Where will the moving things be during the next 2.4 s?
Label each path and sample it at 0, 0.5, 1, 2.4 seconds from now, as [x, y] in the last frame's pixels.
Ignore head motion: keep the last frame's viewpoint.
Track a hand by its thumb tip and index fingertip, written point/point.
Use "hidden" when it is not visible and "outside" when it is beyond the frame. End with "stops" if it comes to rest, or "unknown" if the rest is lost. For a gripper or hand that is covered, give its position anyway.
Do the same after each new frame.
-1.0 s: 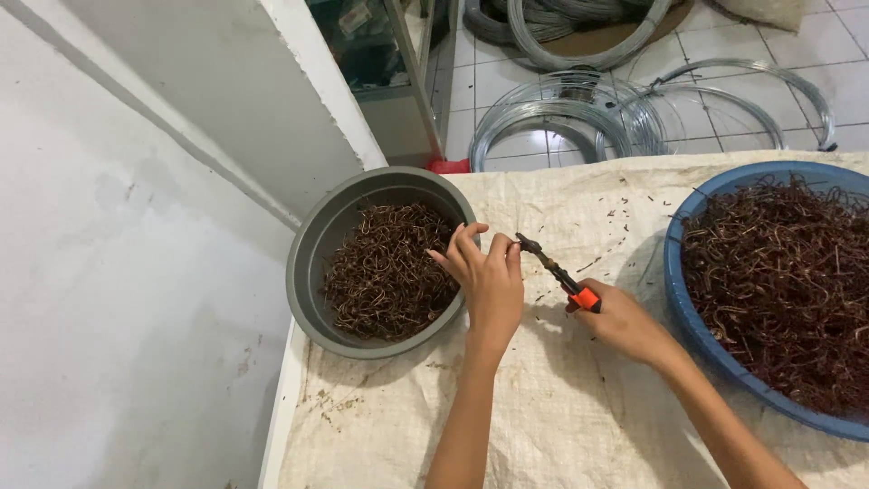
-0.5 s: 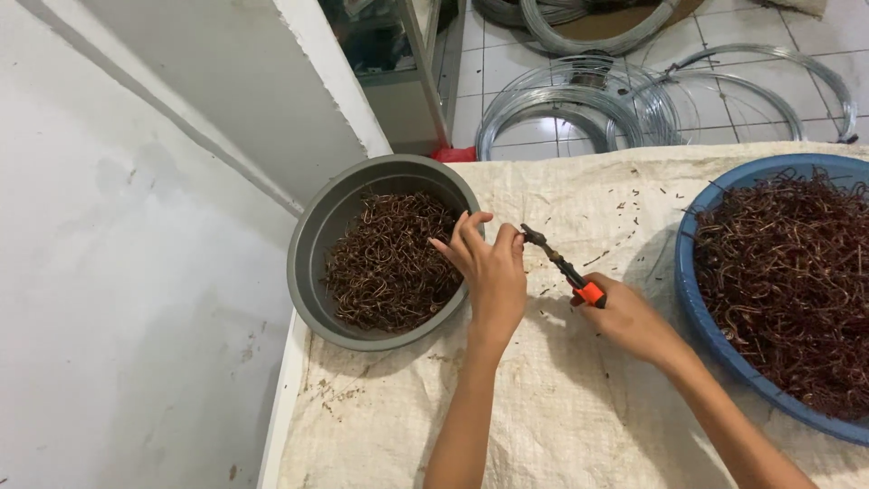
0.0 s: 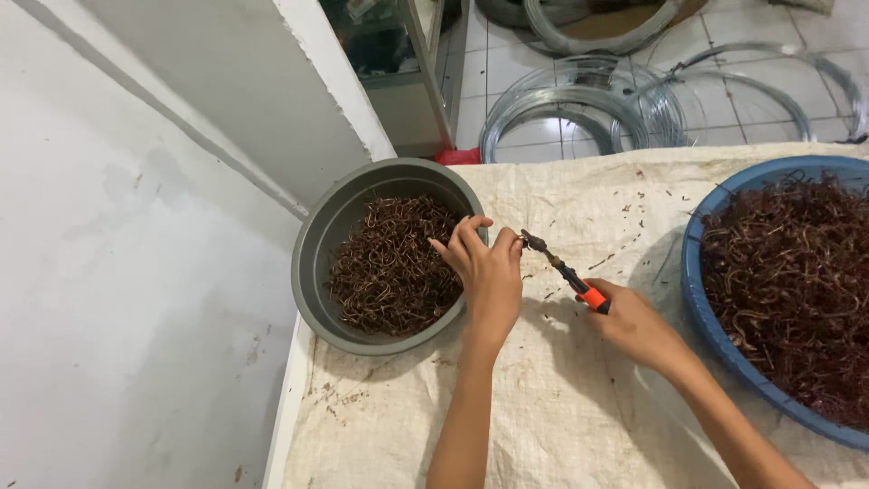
black pliers with orange handles: [569, 274] [566, 276] [565, 275] [586, 269]
short piece of copper wire: [523, 240] [518, 240] [518, 242] [550, 223]
left hand: [519, 243]/[513, 253] [519, 242]/[510, 251] [517, 245]/[509, 253] [550, 228]/[544, 228]
right hand: [589, 317]/[578, 288] [589, 319]/[578, 294] [586, 315]/[577, 293] [586, 308]/[591, 312]

